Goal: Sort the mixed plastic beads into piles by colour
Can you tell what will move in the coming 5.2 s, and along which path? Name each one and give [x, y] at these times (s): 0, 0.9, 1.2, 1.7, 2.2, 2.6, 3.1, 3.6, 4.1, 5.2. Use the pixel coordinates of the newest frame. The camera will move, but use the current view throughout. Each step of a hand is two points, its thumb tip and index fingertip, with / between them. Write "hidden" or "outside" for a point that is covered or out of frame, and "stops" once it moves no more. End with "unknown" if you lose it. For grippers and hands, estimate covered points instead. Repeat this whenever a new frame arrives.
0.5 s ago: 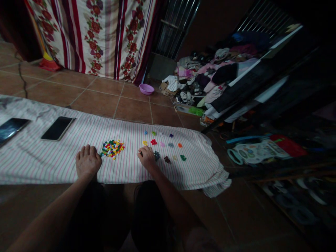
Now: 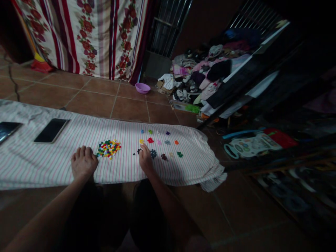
right hand: [142, 151]/[139, 145] [162, 149]/[158, 144] [165, 159]/[163, 157] [161, 158]/[159, 157] [162, 158]/[160, 159] [162, 158]/[160, 158] [181, 153]/[177, 151] [181, 154]/[178, 156] [174, 154]/[170, 152] [173, 156]/[169, 154]

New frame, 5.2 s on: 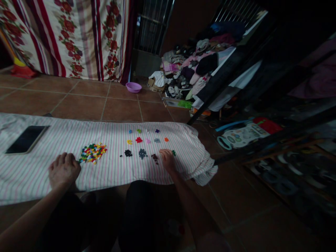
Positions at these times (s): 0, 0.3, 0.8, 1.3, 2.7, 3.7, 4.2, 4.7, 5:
right hand: [162, 154]/[158, 152] [163, 153]/[159, 152] [155, 163]/[156, 154] [151, 159]/[149, 156] [152, 157]/[153, 158] [153, 157]/[152, 157] [153, 157]/[152, 158] [153, 157]/[152, 158] [153, 157]/[152, 154]

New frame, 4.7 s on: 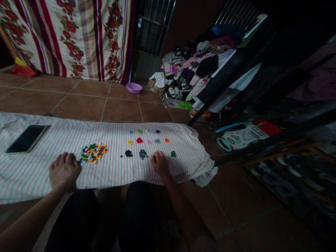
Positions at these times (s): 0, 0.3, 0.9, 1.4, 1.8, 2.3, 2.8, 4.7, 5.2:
right hand: [153, 157]/[153, 158] [154, 157]/[153, 155] [151, 157]/[153, 155] [162, 157]/[160, 154] [148, 158]/[148, 152] unknown

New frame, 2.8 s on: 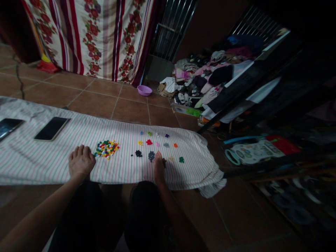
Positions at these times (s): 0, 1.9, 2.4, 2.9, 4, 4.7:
left hand: [90, 154]/[90, 149] [90, 153]/[89, 149] [88, 155]/[88, 150] [85, 162]/[82, 154] [95, 166]/[88, 155] [95, 166]/[88, 155]

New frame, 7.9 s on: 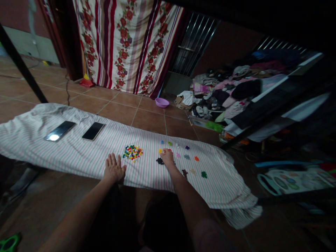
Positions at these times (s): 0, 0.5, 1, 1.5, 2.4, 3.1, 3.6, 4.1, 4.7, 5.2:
yellow bead: hidden hidden hidden hidden [142, 157] [153, 151] [161, 147] [161, 147] [161, 147] hidden
right hand: [162, 154]/[162, 150] [160, 152]/[159, 149] [160, 151]/[159, 147] [154, 150]/[150, 148] [143, 162]/[141, 159] [155, 154]/[152, 153] [163, 148]/[160, 145] unknown

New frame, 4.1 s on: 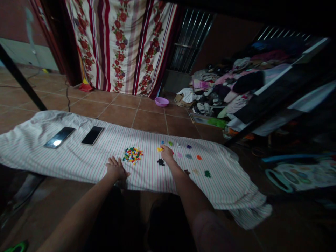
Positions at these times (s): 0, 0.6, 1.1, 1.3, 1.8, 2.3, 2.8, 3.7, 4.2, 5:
yellow bead: hidden hidden hidden hidden [141, 158] [143, 157] [156, 150] [162, 150] stops

